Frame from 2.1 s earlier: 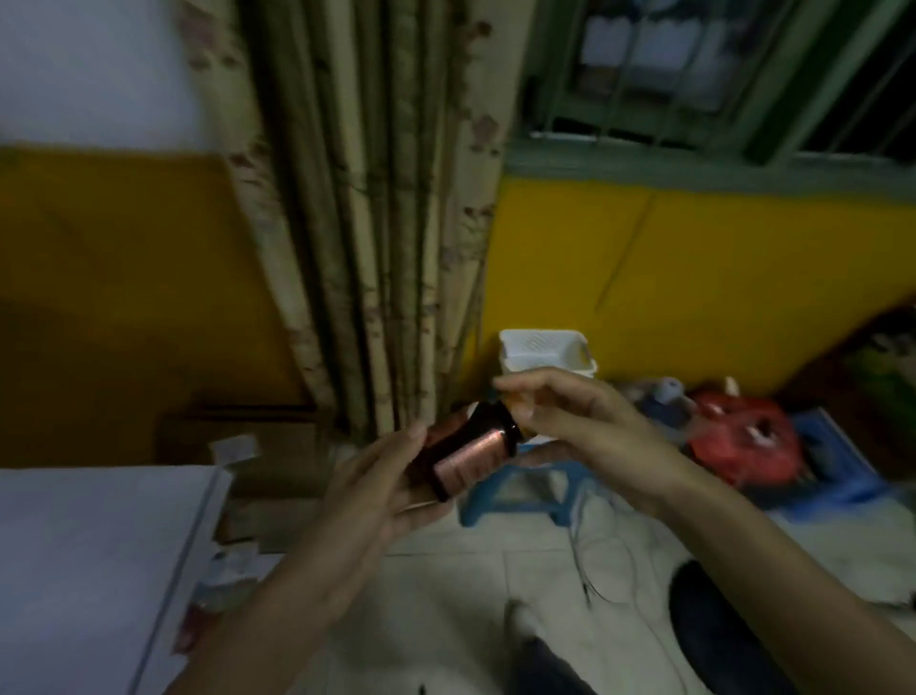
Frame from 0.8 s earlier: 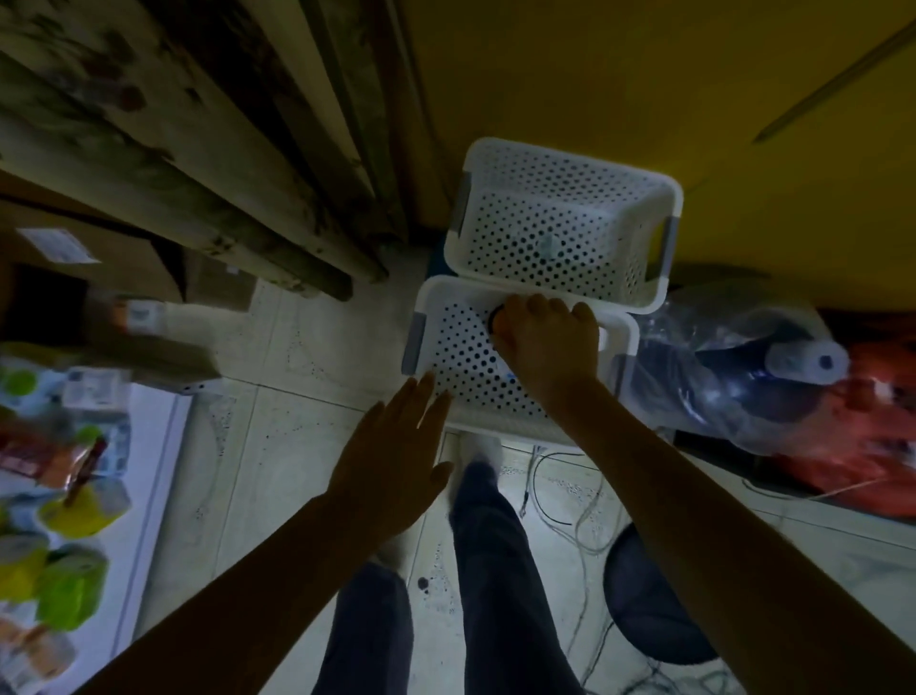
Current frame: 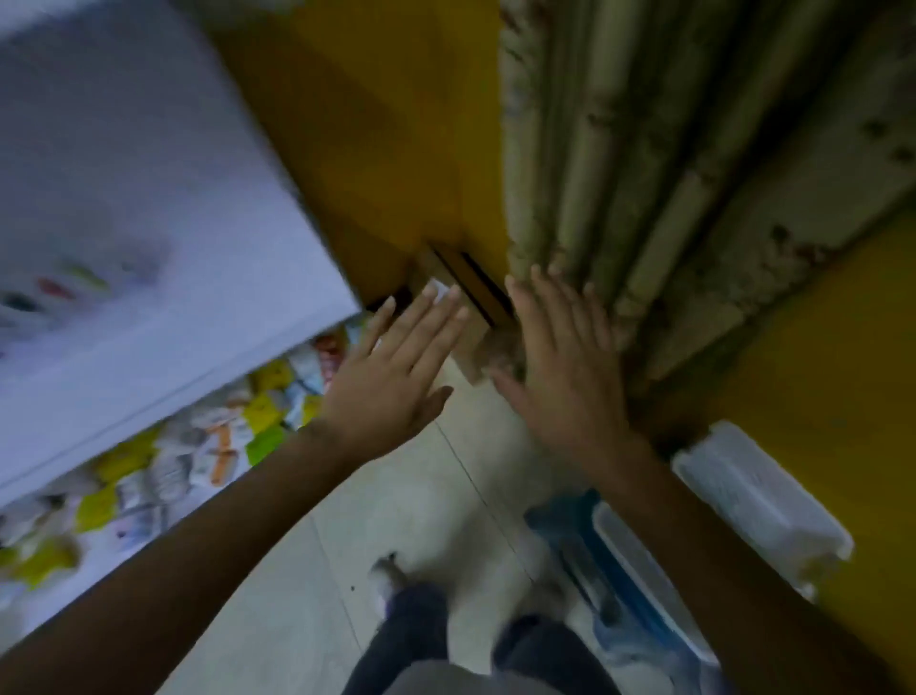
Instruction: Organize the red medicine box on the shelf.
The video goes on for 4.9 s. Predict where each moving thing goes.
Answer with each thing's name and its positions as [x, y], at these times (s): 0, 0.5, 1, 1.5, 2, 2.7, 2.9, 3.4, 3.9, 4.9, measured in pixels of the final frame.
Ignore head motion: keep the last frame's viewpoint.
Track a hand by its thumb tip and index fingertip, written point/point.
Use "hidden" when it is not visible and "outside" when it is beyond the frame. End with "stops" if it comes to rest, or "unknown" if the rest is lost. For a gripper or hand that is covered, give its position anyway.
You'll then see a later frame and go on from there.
left hand: [451, 385]/[459, 310] outside outside outside outside outside outside outside outside outside
right hand: [479, 365]/[515, 276] outside outside outside outside outside outside outside outside outside

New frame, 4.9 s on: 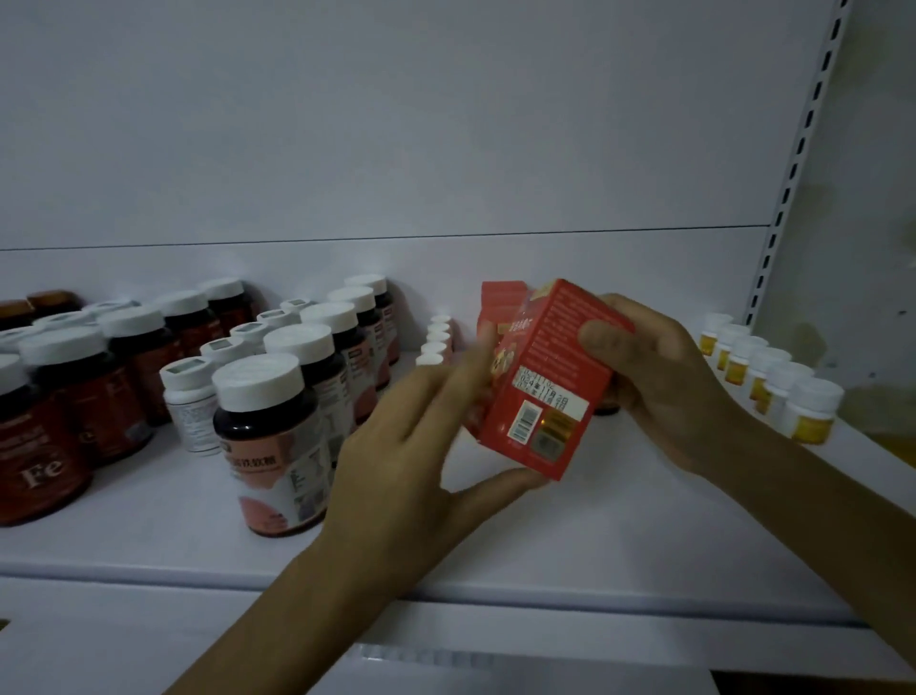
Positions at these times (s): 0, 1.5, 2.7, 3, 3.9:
red medicine box: [551, 378] [507, 410] stops
red medicine box: [494, 322] [494, 322] [543, 80] [503, 71] [520, 184]
left hand: [549, 466]/[493, 324] [529, 418]/[465, 319] [519, 151]/[528, 152] [564, 202]/[449, 91] [547, 285]/[501, 216]
right hand: [581, 332]/[554, 320] [501, 274]/[530, 284] outside/[571, 18] [541, 119]/[560, 75] [602, 153]/[540, 184]

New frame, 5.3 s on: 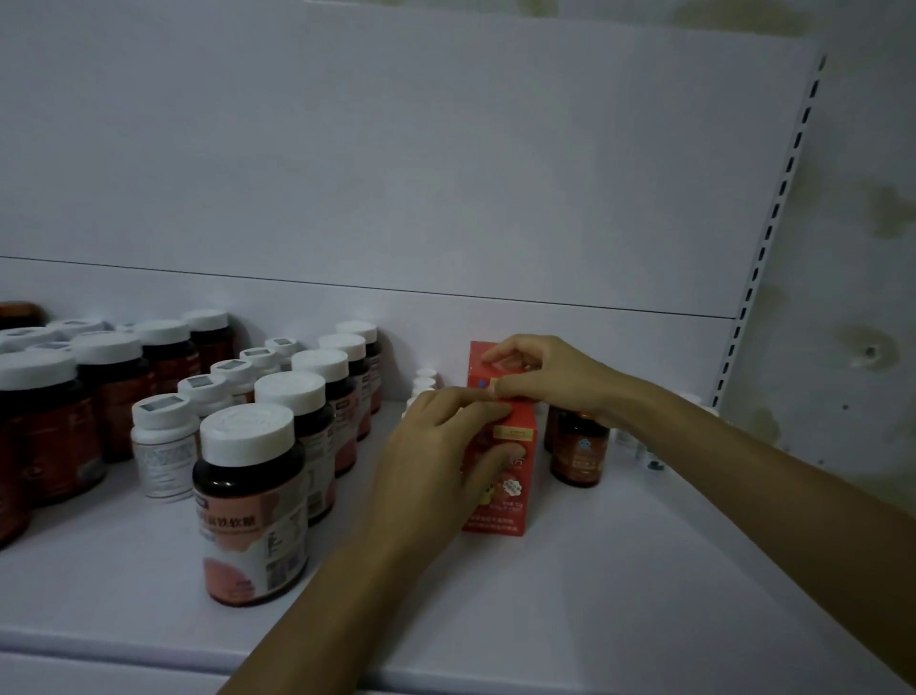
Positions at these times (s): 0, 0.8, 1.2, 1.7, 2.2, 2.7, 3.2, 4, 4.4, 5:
red medicine box: [482, 368] [494, 367] [501, 363] [530, 234] [521, 252] [525, 234] [529, 277] [506, 314] [489, 367] [489, 365]
left hand: [517, 442]/[507, 401] [519, 441]/[489, 376] [521, 457]/[494, 380] [548, 351]/[440, 240] [529, 314]/[523, 284] [497, 286]/[486, 265] [531, 378]/[458, 288] [551, 429]/[525, 373] stops
right hand: [484, 388]/[479, 359] [464, 334]/[509, 355] [476, 321]/[509, 327] [505, 161]/[564, 179] [562, 208]/[552, 205] [622, 203]/[552, 198] [572, 252]/[536, 246] [496, 312]/[509, 266] [490, 372]/[488, 353] [496, 374]/[489, 360]

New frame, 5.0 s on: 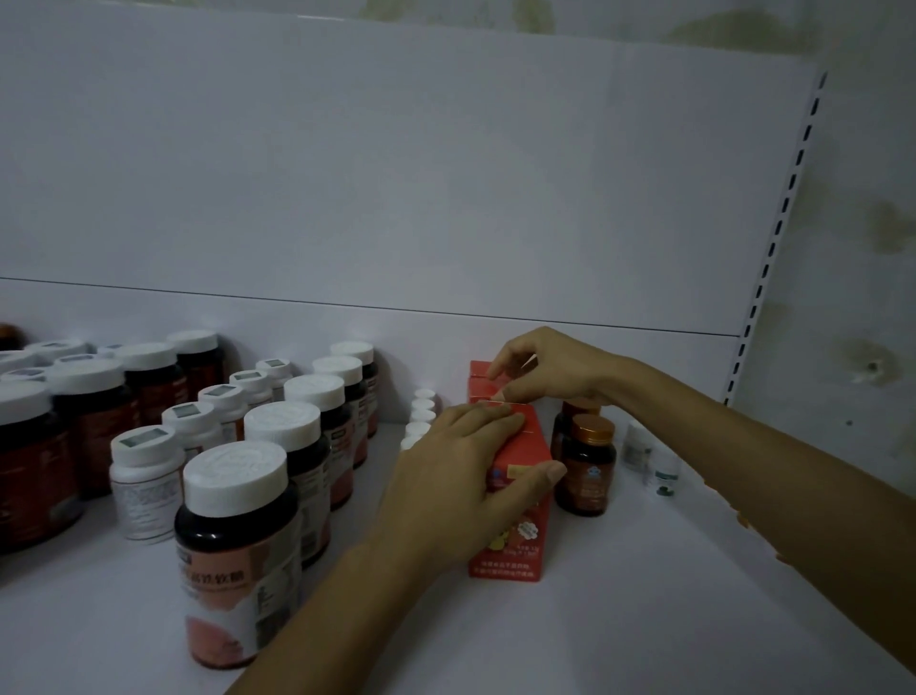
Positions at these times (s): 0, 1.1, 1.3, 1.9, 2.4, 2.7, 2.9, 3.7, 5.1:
red medicine box: [481, 370] [501, 274] [562, 307] [627, 353] [542, 350] [554, 369] [565, 366] [539, 277] [498, 374]
left hand: [559, 471]/[532, 400] [497, 407]/[460, 335] [543, 351]/[455, 237] [623, 426]/[561, 297] [548, 427]/[485, 325] [527, 429]/[476, 342] [544, 442]/[495, 346] [563, 483]/[536, 396] [530, 454]/[504, 382]
right hand: [498, 398]/[491, 383] [506, 232]/[536, 229] [595, 229]/[611, 239] [643, 311]/[599, 279] [648, 337]/[593, 291] [617, 387]/[599, 297] [623, 371]/[603, 290] [537, 277]/[546, 225] [523, 345]/[511, 340]

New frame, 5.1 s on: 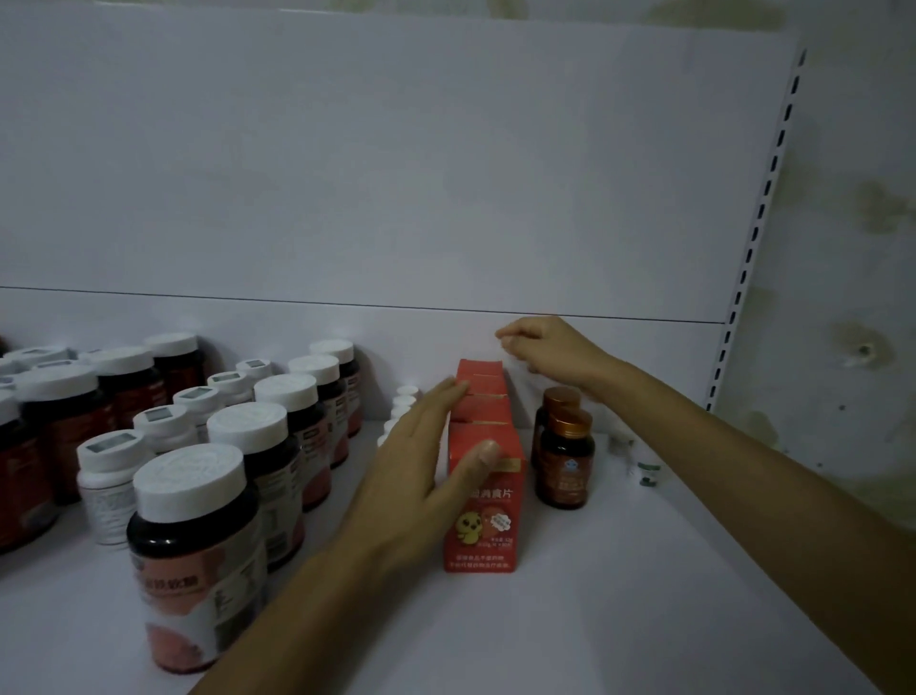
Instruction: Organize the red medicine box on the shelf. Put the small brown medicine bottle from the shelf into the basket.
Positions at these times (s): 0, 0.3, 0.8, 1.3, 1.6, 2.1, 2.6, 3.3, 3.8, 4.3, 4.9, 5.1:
small white bottle with maroon label: hidden hidden hidden [383, 489] [380, 493] [413, 638] outside outside hidden hidden hidden hidden
left hand: [495, 450]/[475, 378] [501, 451]/[486, 398] [500, 456]/[463, 372] [443, 620]/[437, 563] [443, 607]/[437, 562] outside/[405, 575] outside/[457, 662] outside unknown
right hand: [503, 339]/[492, 334] [552, 348]/[536, 344] [519, 411]/[508, 394] [351, 454]/[374, 430] [359, 476]/[389, 452] [409, 556]/[456, 529] outside/[488, 583] outside unknown

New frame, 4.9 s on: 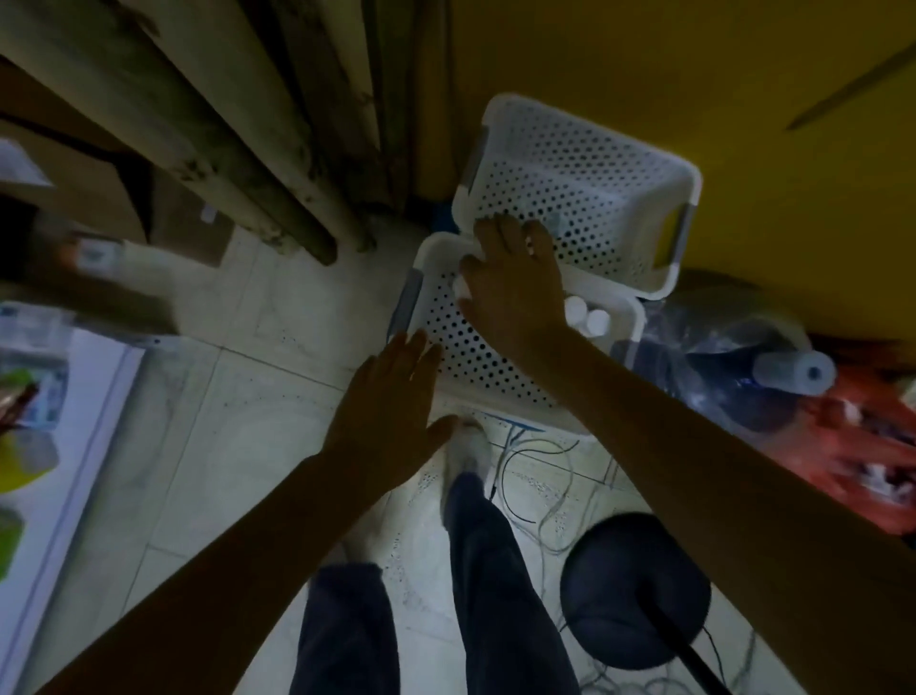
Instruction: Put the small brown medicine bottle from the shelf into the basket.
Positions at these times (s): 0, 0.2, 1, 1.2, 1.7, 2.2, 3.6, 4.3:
left hand: [464, 402]/[437, 323] [461, 378]/[438, 310] unknown

